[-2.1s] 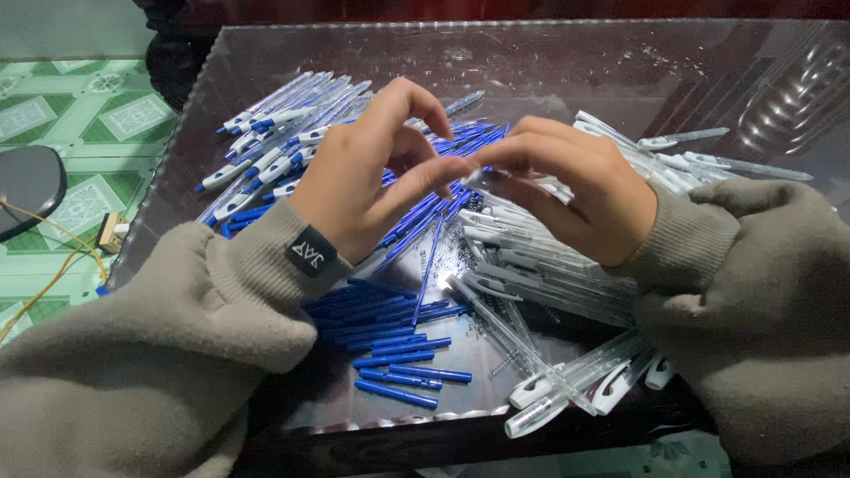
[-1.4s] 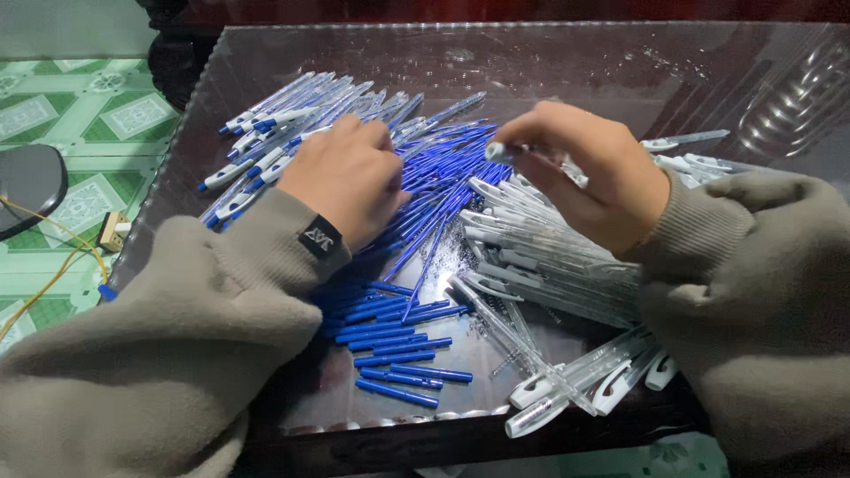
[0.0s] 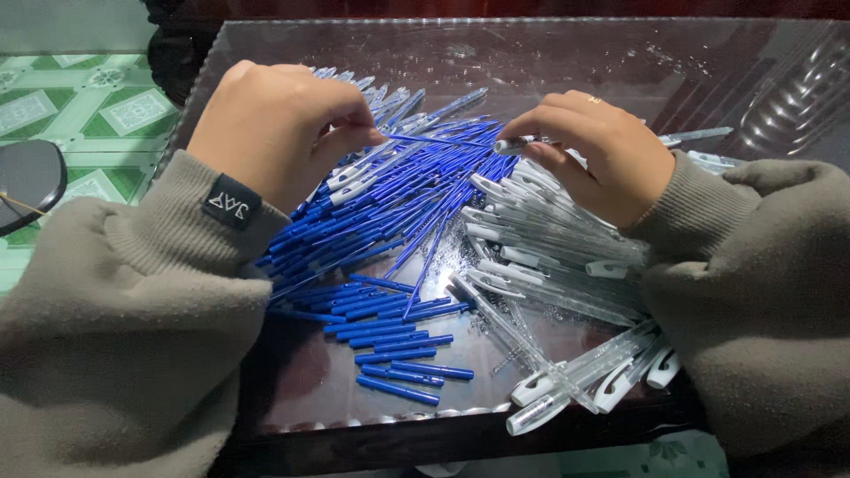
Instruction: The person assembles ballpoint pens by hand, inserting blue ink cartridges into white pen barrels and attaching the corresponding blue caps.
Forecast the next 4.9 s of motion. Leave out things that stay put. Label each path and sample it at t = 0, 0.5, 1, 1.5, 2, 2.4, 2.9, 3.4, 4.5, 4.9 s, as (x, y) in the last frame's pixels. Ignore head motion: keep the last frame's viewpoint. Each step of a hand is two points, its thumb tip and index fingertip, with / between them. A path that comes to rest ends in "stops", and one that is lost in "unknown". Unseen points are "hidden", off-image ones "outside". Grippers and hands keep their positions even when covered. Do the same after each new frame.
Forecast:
clear pen barrel with white clip: (538, 143) (529, 157) (519, 184) hidden hidden hidden hidden (522, 154) (510, 184) (511, 186)
thin blue ink cartridge: (438, 141) (446, 150) (454, 176) (441, 210) (441, 208) (444, 191) (456, 163) hidden hidden hidden
blue tubular pen cap: hidden hidden hidden (386, 292) (388, 226) (405, 136) (411, 130) (447, 134) (459, 191) (458, 199)
left hand: (382, 136)/(356, 134) (402, 147)/(376, 144) (386, 278)/(384, 263) (385, 299)/(385, 294) (383, 225)/(380, 220) (397, 162)/(422, 139) (426, 134)/(432, 97) (415, 127)/(439, 113) (477, 214)/(430, 208) (475, 206)/(435, 205)
right hand: (526, 149)/(506, 142) (521, 156)/(496, 148) (514, 172)/(469, 168) (504, 195)/(455, 198) (507, 191)/(455, 199) (509, 179)/(463, 180) (525, 164)/(475, 153) (525, 156)/(483, 138) (497, 187)/(495, 170) (514, 178)/(504, 178)

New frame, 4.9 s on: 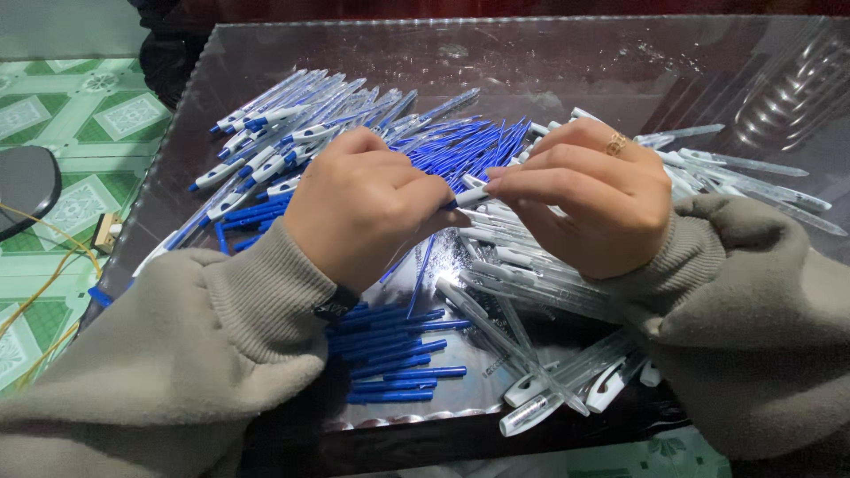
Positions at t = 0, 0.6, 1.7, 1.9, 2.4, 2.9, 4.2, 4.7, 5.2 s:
clear pen barrel with white clip: (502, 190) (502, 189) (312, 106) (312, 106) (312, 106) (312, 106) (312, 106) (312, 106) hidden
clear pen barrel with white clip: hidden hidden (569, 144) (566, 136) (536, 125) (527, 162) (500, 187) (522, 155) (526, 151)
thin blue ink cartridge: hidden hidden hidden hidden hidden hidden hidden (428, 185) (410, 149)
blue tubular pen cap: (450, 203) hidden (260, 120) (260, 120) (260, 120) (260, 120) (260, 120) (260, 120) hidden
left hand: (467, 210)/(427, 209) (477, 221)/(421, 230) (377, 226)/(388, 217) (404, 259)/(414, 246) (431, 271)/(439, 238) (409, 219)/(399, 223) (457, 162)/(453, 158) (423, 208)/(393, 199) (352, 149)/(319, 152)
right hand: (505, 182)/(494, 182) (497, 186)/(494, 184) (573, 152)/(576, 148) (571, 137)/(571, 134) (547, 121)/(538, 117) (508, 168)/(517, 164) (481, 204)/(476, 176) (511, 157)/(487, 138) (520, 152)/(488, 142)

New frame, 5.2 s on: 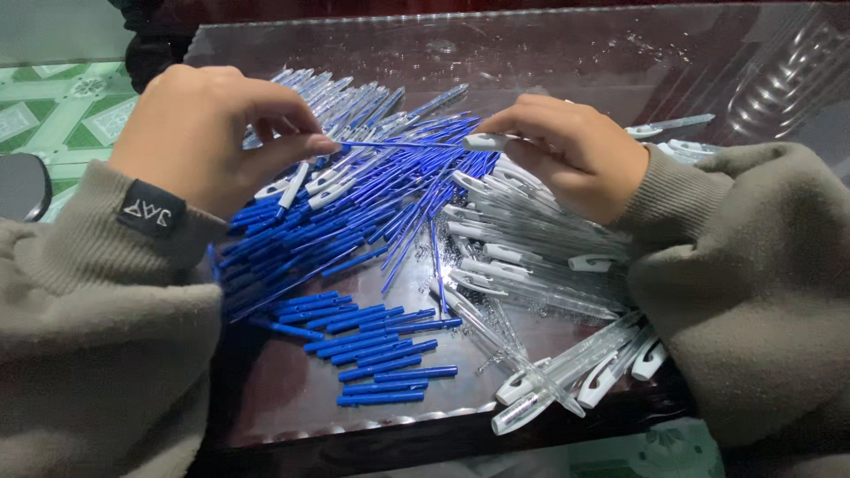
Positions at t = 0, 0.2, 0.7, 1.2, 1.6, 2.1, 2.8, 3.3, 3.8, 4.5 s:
clear pen barrel with white clip: (515, 143) (517, 144) (508, 150) (474, 205) hidden hidden hidden (497, 170) (487, 180) (304, 81)
thin blue ink cartridge: (398, 145) (404, 146) (410, 150) (426, 201) (420, 195) (433, 179) (430, 175) hidden hidden hidden
blue tubular pen cap: hidden hidden hidden hidden (360, 228) (378, 191) (388, 182) (427, 175) (437, 185) hidden
left hand: (340, 145)/(307, 150) (344, 144)/(319, 147) (361, 154)/(332, 147) (432, 221)/(397, 204) (384, 247)/(367, 236) (353, 214)/(344, 203) (356, 206)/(351, 196) (402, 187)/(391, 174) (429, 188)/(392, 194) (249, 90)/(219, 103)
right hand: (509, 145)/(477, 136) (509, 145)/(480, 139) (499, 156)/(467, 133) (475, 209)/(430, 197) (478, 195)/(434, 185) (484, 183)/(447, 174) (489, 174)/(447, 166) (483, 173)/(461, 133) (477, 187)/(459, 141) (560, 128)/(573, 108)

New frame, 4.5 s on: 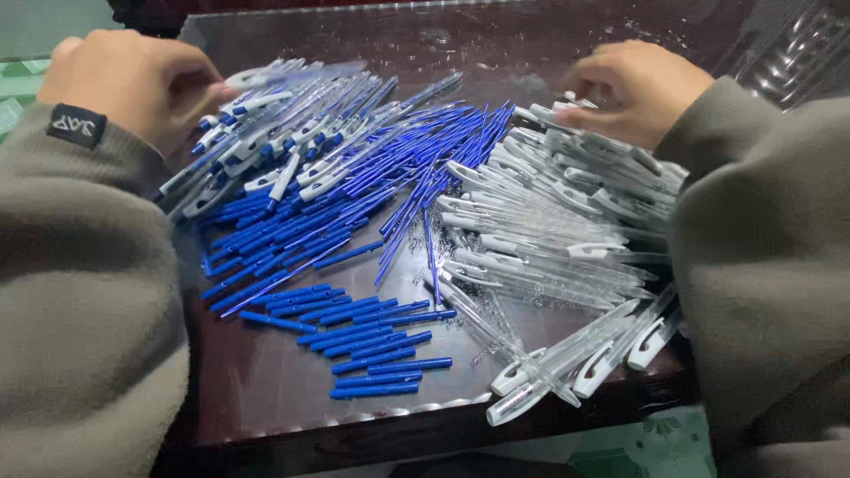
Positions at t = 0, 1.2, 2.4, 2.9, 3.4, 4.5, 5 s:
clear pen barrel with white clip: (584, 113) (490, 157) (477, 193) (478, 193) (474, 180) (517, 101) (520, 118)
thin blue ink cartridge: hidden hidden hidden hidden hidden (406, 177) (401, 131)
left hand: (236, 85)/(206, 98) (412, 238)/(398, 238) (403, 279)/(391, 252) (391, 235)/(381, 229) (416, 201)/(405, 187) (389, 203)/(362, 196) (340, 146)/(326, 145)
right hand: (555, 120)/(567, 100) (495, 155)/(495, 145) (480, 191)/(476, 186) (482, 189)/(476, 184) (476, 183)/(469, 173) (521, 95)/(511, 93) (500, 120)/(497, 125)

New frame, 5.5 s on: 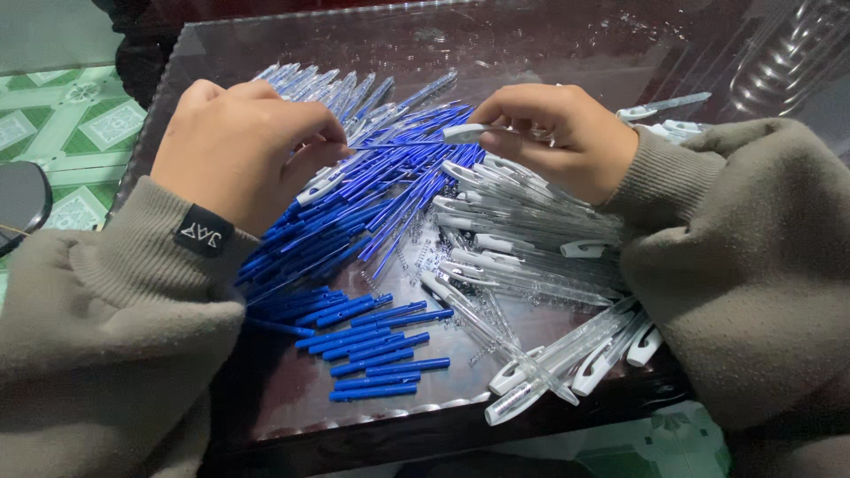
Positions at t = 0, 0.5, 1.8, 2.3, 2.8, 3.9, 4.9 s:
clear pen barrel with white clip: (498, 133) (494, 138) (478, 163) (477, 147) hidden (471, 178) (259, 116)
thin blue ink cartridge: (396, 145) (403, 147) (419, 168) (418, 148) (418, 152) hidden hidden
blue tubular pen cap: hidden hidden (361, 189) (385, 162) (386, 162) (409, 184) hidden
left hand: (346, 145)/(329, 150) (359, 149)/(341, 154) (377, 196)/(367, 183) (382, 175)/(380, 153) (379, 173)/(385, 154) (426, 202)/(363, 202) (248, 143)/(204, 145)
right hand: (480, 140)/(467, 140) (477, 146)/(457, 133) (471, 166)/(437, 160) (478, 146)/(441, 142) (489, 142)/(444, 143) (457, 186)/(444, 152) (541, 146)/(549, 129)

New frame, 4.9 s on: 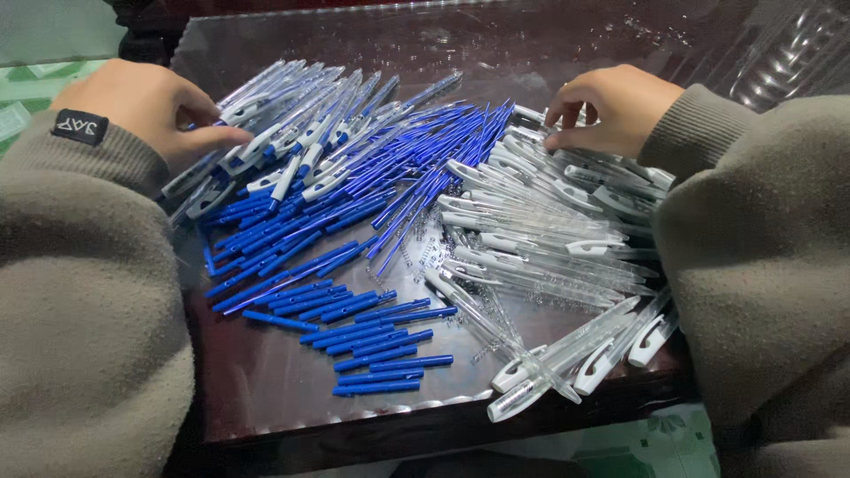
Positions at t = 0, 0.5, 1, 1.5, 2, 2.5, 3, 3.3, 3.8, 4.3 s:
clear pen barrel with white clip: (558, 126) (561, 125) (531, 127) (498, 175) (491, 179) (492, 171) (502, 147) (497, 167) (507, 154) (498, 172)
thin blue ink cartridge: hidden hidden hidden hidden hidden hidden (413, 201) (401, 193) (402, 167) (417, 178)
left hand: (254, 138)/(209, 140) (286, 119)/(261, 107) (368, 273)/(366, 271) (393, 180)/(382, 177) (402, 190)/(394, 195) (442, 176)/(427, 169) (409, 232)/(373, 219) (373, 209)/(347, 195) (349, 175)/(327, 169) (391, 181)/(365, 165)
right hand: (546, 147)/(554, 130) (559, 135)/(564, 133) (508, 132)/(478, 113) (473, 188)/(439, 170) (465, 197)/(434, 179) (460, 181)/(435, 169) (477, 147)/(452, 138) (476, 175)/(453, 160) (484, 165)/(461, 150) (477, 183)/(441, 168)

